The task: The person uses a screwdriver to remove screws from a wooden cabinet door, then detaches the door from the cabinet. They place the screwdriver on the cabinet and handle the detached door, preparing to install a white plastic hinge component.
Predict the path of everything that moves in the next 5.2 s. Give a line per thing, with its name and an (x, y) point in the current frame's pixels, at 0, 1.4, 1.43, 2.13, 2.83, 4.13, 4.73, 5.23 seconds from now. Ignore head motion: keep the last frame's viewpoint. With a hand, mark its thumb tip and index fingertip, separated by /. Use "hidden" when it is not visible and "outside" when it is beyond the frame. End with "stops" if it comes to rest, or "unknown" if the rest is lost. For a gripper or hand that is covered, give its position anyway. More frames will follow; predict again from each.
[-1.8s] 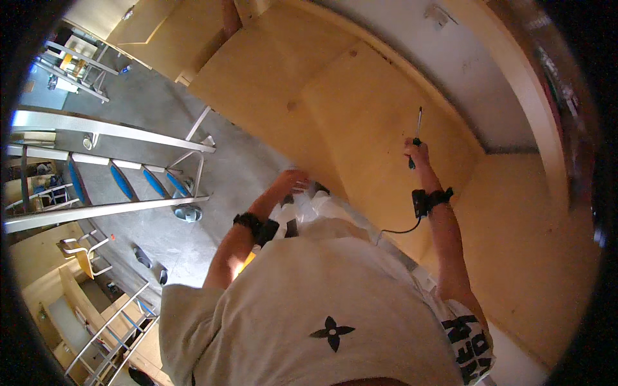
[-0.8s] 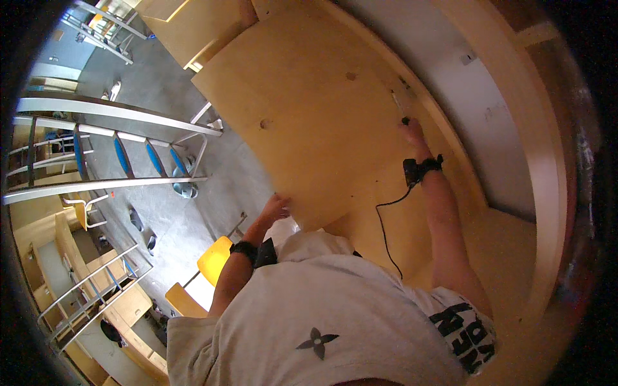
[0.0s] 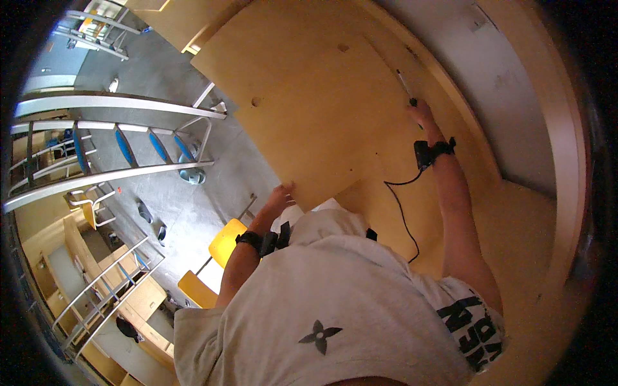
wooden cabinet door: (319, 121) (307, 105) (307, 105) (307, 95) (303, 97) (304, 103) stops
screwdriver with green and black handle: (411, 99) (423, 123) stops
left hand: (292, 183)/(296, 184) (256, 194)/(259, 194) (259, 190)/(262, 190) (286, 162)/(290, 160) (287, 150)/(292, 148) (281, 152)/(285, 150) (288, 156)/(288, 150) (289, 156)/(291, 154)
right hand: (403, 104)/(410, 100) (398, 73)/(403, 73) (397, 77)/(401, 77) (363, 117)/(366, 116) (306, 142)/(308, 140) (372, 92)/(376, 90) (368, 103)/(370, 99) (330, 139)/(330, 137)

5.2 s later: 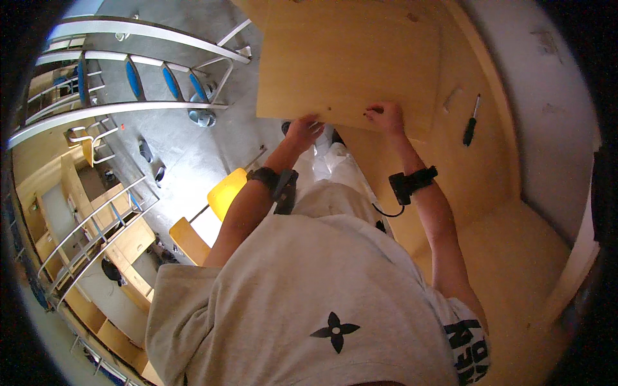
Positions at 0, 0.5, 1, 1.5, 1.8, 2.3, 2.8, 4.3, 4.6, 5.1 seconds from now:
wooden cabinet door: (348, 64) (347, 59) (328, 22) (362, 48) (408, 109) (445, 147) (436, 108) (437, 259) (445, 285) (458, 281)
white plastic door handle: (451, 98) (451, 98) (451, 98) (451, 98) (451, 98) (451, 98) (451, 98) (470, 326) (459, 341) (474, 320)
left hand: (316, 119)/(318, 117) (314, 112)/(317, 111) (240, 29)/(258, 36) (370, 28)/outside (453, 80)/(452, 28) (485, 142)/(494, 93) (478, 111)/(483, 67) (468, 248)/(468, 258) (462, 279)/(463, 280) (474, 286)/(478, 282)
right hand: (367, 112)/(368, 109) (364, 119)/(363, 107) (376, 73)/(377, 59) (399, 88)/(412, 92) (423, 131)/(436, 119) (468, 166)/(477, 158) (447, 116)/(449, 115) (457, 292)/(472, 286) (455, 316)/(466, 311) (467, 299)/(474, 296)

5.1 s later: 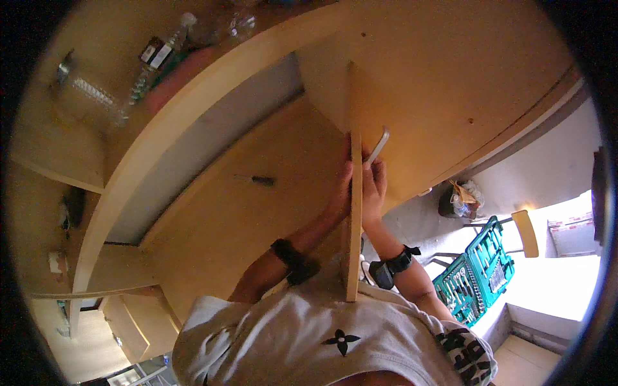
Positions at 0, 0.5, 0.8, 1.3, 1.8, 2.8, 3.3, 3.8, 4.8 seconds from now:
wooden cabinet door: (354, 183) (335, 195) (339, 196) (352, 190) (351, 191) (350, 190) (345, 187) (345, 186) (336, 182)
white plastic door handle: (378, 148) (359, 136) (321, 140) (343, 150) (341, 152) (336, 162) (333, 160) (329, 161) (321, 160)
left hand: (350, 164)/(358, 145) (335, 154)/(341, 127) (307, 130)/(327, 127) (337, 142)/(343, 150) (333, 141)/(341, 153) (337, 142)/(340, 151) (334, 143)/(338, 148) (332, 145)/(339, 148) (322, 144)/(330, 148)
right hand: (367, 164)/(365, 152) (367, 165)/(374, 167) (363, 161)/(363, 155) (365, 144)/(363, 136) (365, 140)/(360, 135) (360, 135)/(358, 135) (358, 135)/(352, 133) (352, 139)/(352, 130) (346, 139)/(346, 132)

